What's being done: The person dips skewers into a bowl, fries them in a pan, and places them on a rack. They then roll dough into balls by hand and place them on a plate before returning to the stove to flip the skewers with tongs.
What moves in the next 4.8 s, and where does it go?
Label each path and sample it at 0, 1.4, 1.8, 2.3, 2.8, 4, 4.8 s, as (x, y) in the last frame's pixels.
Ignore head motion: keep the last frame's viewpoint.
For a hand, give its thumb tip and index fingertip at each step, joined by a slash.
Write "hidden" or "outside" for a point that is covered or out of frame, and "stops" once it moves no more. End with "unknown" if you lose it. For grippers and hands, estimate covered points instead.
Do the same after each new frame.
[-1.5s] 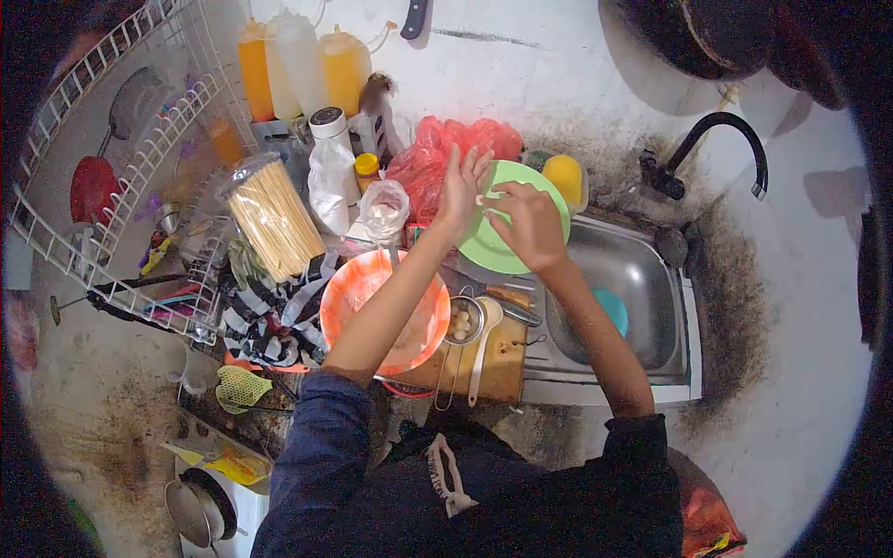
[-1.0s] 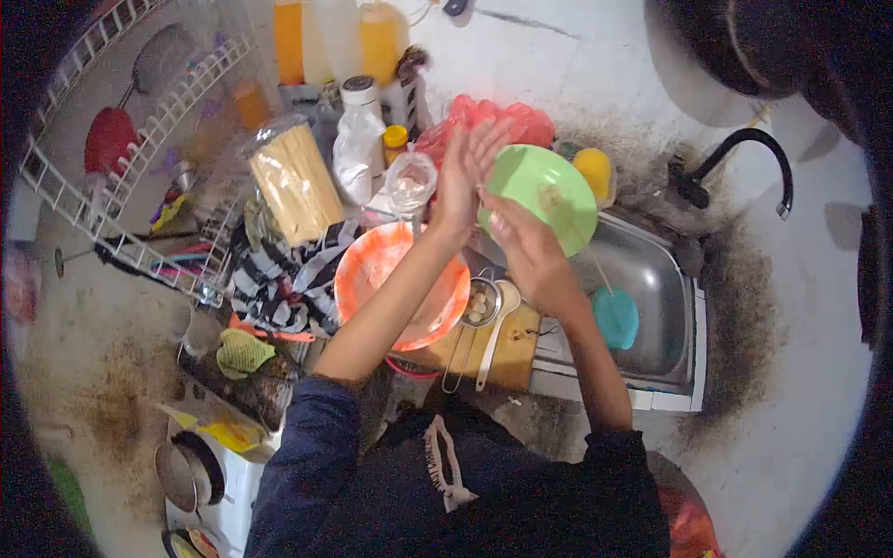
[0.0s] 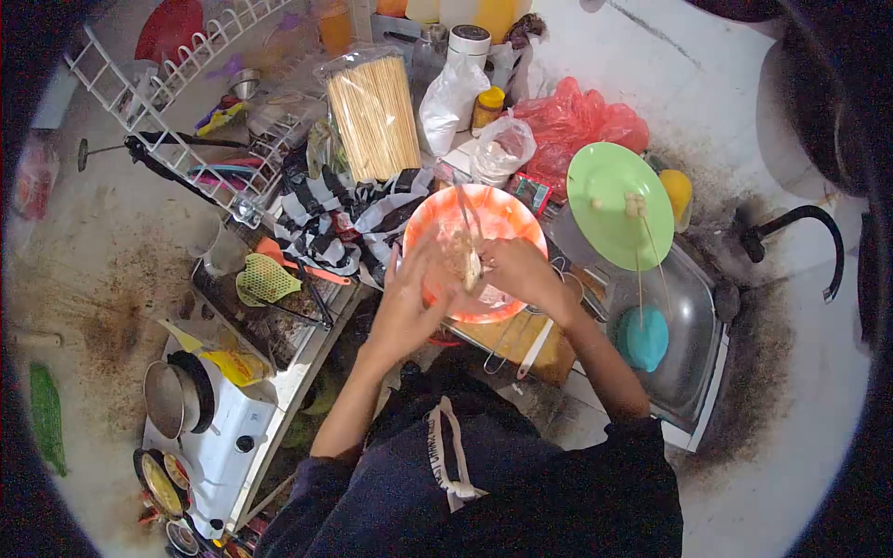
metal spoon: (470, 237) (473, 253) (491, 239) (494, 231) (498, 218) stops
small dough ball: hidden (485, 275) (506, 250) (475, 248) (453, 247) (483, 259) (528, 274)
left hand: (452, 296)/(445, 248) (454, 242)/(459, 237) (471, 242)/(484, 235) (445, 185)/(487, 171) (417, 195)/(449, 176) (476, 228)/(508, 202) (502, 236)/(532, 205)
right hand: (490, 275)/(488, 260) (490, 280)/(493, 271) (511, 259)/(507, 246) (490, 261)/(488, 241) (476, 314)/(489, 252) (476, 275)/(493, 200) (508, 251)/(542, 183)

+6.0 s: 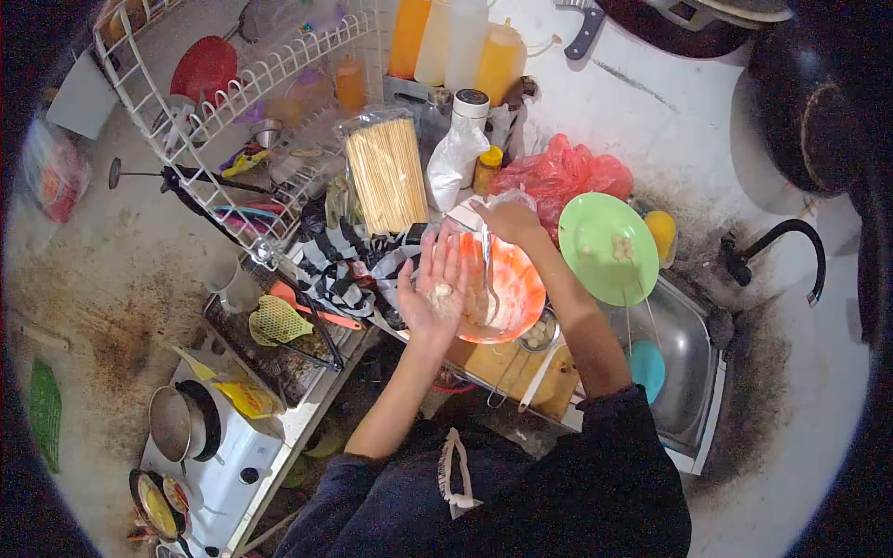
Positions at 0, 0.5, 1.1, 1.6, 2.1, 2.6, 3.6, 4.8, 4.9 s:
small dough ball: (442, 292) (457, 290) (447, 282) (466, 298) (482, 306) (499, 314) hidden hidden hidden
left hand: (409, 259)/(433, 230) (431, 252)/(457, 225) (419, 254)/(445, 222) (445, 265)/(477, 243) (456, 253)/(490, 243) (454, 266)/(498, 230) (487, 228)/(531, 196) (607, 190)/(642, 184) (621, 210)/(646, 214)
right hand: (474, 205)/(491, 198) (468, 313)/(464, 286) (473, 320)/(472, 276) (452, 307)/(460, 242) (465, 279)/(504, 243) (488, 281)/(526, 225) (504, 297)/(552, 228) (631, 214)/(649, 179) (646, 205)/(663, 176)

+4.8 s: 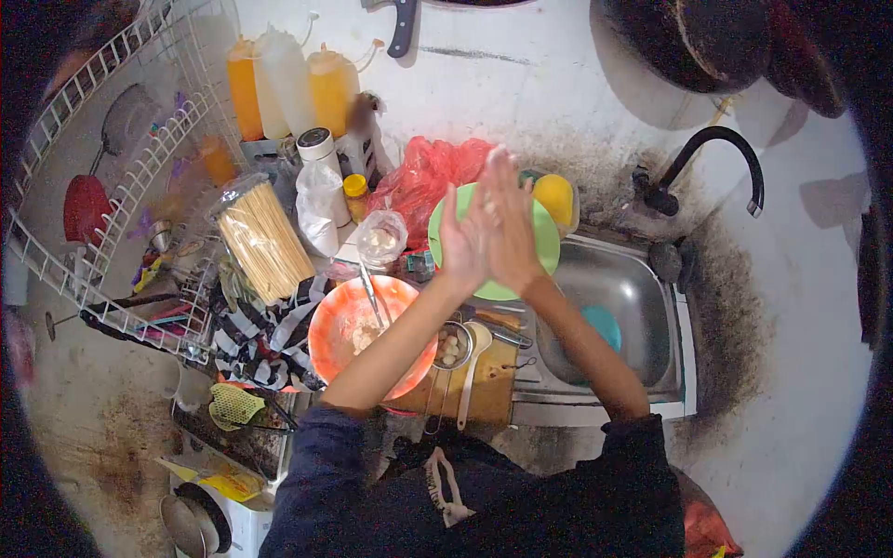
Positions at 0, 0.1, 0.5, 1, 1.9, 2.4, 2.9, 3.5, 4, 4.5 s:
left hand: (443, 191)/(490, 164) (470, 205)/(510, 194) (452, 179)/(478, 163) (374, 266)/(407, 224) (331, 351)/(356, 318) (310, 339)/(329, 311) (315, 317)/(333, 292) (342, 283)/(361, 262) (336, 313)/(352, 282) (340, 329)/(356, 305)
right hand: (480, 206)/(493, 156) (494, 189)/(511, 146) (501, 198)/(504, 168) (397, 285)/(420, 209) (360, 267)/(352, 226) (379, 236)/(380, 234) (386, 239)/(387, 236) (370, 297)/(359, 296) (345, 336)/(339, 298) (342, 326)/(343, 294)

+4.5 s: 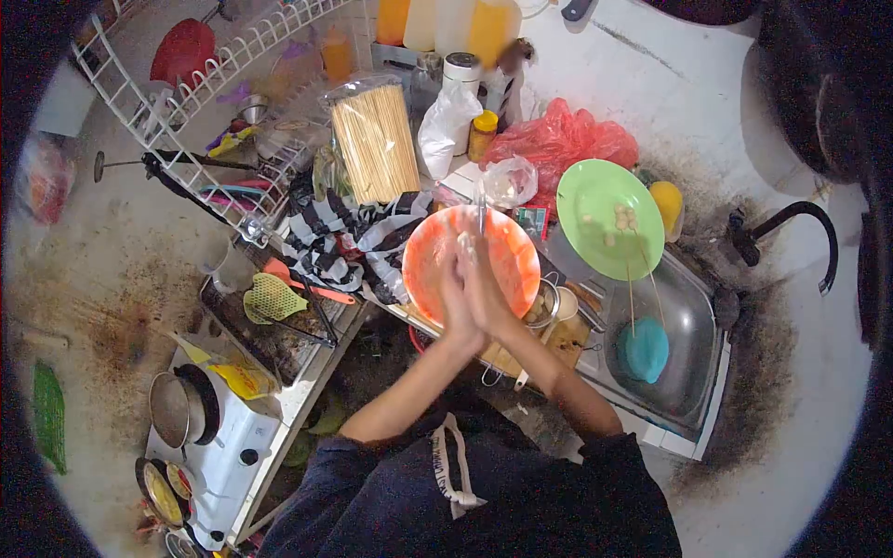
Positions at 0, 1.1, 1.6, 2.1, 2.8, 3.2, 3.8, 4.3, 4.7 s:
small dough ball: hidden (467, 280) (447, 275) (446, 266) (479, 272) (444, 274) hidden hidden hidden
left hand: (452, 248)/(470, 231) (433, 229)/(444, 209) (435, 226)/(451, 211) (435, 228)/(461, 208) (407, 226)/(419, 208) (423, 226)/(448, 204) (438, 235)/(471, 209) (457, 246)/(491, 221) (483, 246)/(492, 212)
right hand: (462, 244)/(466, 214) (476, 288)/(478, 266) (465, 301)/(452, 275) (458, 278)/(442, 255) (498, 292)/(496, 282) (454, 287)/(456, 267) (428, 259)/(448, 199) (461, 261)/(481, 204) (476, 249)/(500, 202)

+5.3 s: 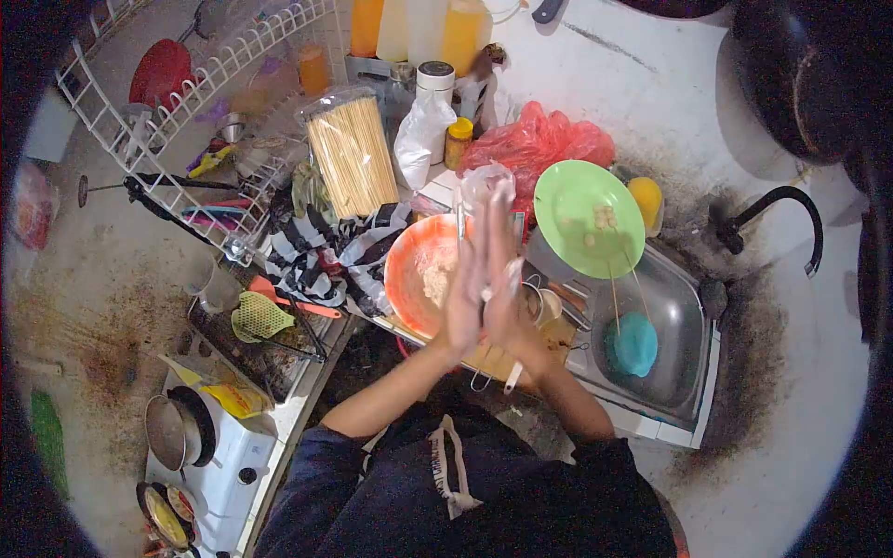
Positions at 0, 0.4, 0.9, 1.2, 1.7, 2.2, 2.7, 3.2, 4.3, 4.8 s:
left hand: (470, 245)/(482, 210) (483, 266)/(505, 252) (469, 246)/(500, 224) (492, 256)/(532, 247) (453, 234)/(460, 196) (496, 268)/(503, 221) (470, 275)/(490, 246) (463, 251)/(478, 225) (562, 170)/(592, 165) (569, 139)/(592, 139)
right hand: (474, 266)/(483, 212) (476, 260)/(517, 195) (439, 324)/(458, 247) (479, 269)/(521, 248) (524, 259)/(536, 202) (496, 263)/(542, 200) (471, 261)/(514, 216) (458, 290)/(492, 223) (574, 224)/(589, 164) (596, 181)/(590, 148)

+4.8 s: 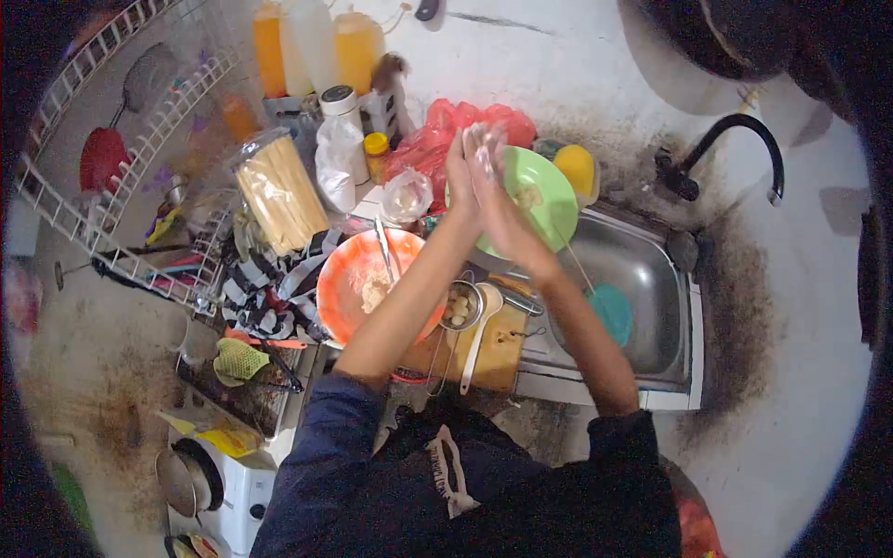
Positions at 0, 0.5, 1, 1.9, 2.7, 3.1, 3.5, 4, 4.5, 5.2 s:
small dough ball: hidden hidden hidden hidden (389, 302) (367, 309) (369, 339) hidden hidden hidden
left hand: (452, 130)/(482, 121) (329, 353)/(327, 312) (253, 407)/(256, 381) (359, 309)/(352, 290) (373, 307)/(372, 287) (341, 264)/(377, 241) (326, 275)/(344, 255) (334, 294)/(368, 257) (356, 269)/(392, 242) (397, 215)/(452, 190)
right hand: (480, 164)/(476, 132) (296, 366)/(284, 306) (328, 386)/(322, 371) (377, 292)/(376, 287) (406, 307)/(398, 295) (375, 327)/(370, 310) (376, 357)/(362, 320) (348, 312)/(357, 254) (358, 289)/(369, 222) (400, 293)/(404, 222)

